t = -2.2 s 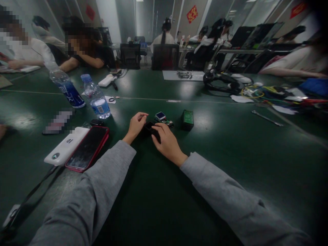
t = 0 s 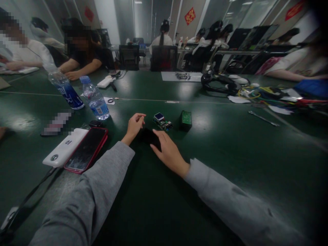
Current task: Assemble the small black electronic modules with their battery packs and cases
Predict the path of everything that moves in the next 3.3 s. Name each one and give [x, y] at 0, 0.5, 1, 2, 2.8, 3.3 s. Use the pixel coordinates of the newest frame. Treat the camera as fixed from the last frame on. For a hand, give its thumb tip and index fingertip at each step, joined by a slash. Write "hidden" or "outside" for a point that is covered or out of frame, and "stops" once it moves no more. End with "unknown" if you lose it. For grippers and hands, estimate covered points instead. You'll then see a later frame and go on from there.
black plastic case: [151, 138] [195, 148] [304, 172] stops

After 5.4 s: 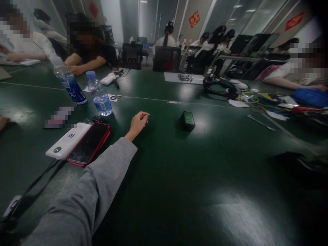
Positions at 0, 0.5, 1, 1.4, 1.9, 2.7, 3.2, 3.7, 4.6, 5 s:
black plastic case: [291, 165] [261, 165] [247, 165] [170, 129] [153, 123] stops
green circuit board with small screen: hidden hidden [255, 160] [173, 126] [154, 120] stops

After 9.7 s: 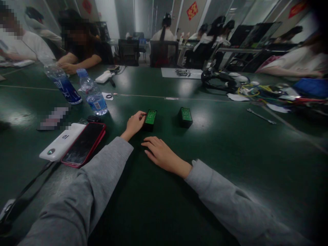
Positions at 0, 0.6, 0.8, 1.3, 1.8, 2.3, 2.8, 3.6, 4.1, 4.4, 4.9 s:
black plastic case: [150, 121] [150, 121] [150, 121] [150, 121] [150, 121] [150, 121] [150, 121] [163, 117] [165, 118] [166, 116] [158, 117]
green circuit board with small screen: [151, 117] [151, 117] [151, 117] [151, 117] [151, 117] [151, 117] [151, 117] [163, 116] [161, 118] [160, 116] [158, 113]
right hand: [146, 152]/[142, 145] [146, 152]/[141, 145] [146, 152]/[141, 145] [146, 152]/[141, 145] [146, 152]/[142, 145] [147, 151]/[141, 145] [167, 116]/[166, 110] [164, 124]/[166, 112] [163, 122]/[169, 113] [168, 123]/[168, 110] [156, 127]/[156, 115]

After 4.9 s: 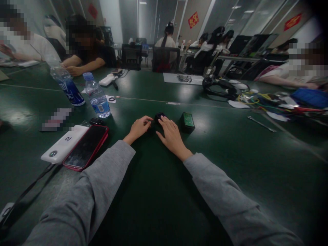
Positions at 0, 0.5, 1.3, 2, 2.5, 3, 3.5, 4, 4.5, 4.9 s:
black cased module with green board: [188, 122] [188, 122] [183, 122] [180, 123] stops
right hand: [159, 131]/[158, 119] [164, 125]/[167, 117] unknown

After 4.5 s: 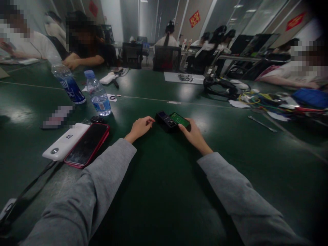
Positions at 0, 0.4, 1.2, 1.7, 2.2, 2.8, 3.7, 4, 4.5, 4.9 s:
right hand: [180, 125]/[183, 119] [180, 124]/[183, 119] [179, 129]/[174, 122] [184, 129]/[176, 122] [179, 131]/[173, 123] [175, 131]/[172, 122] stops

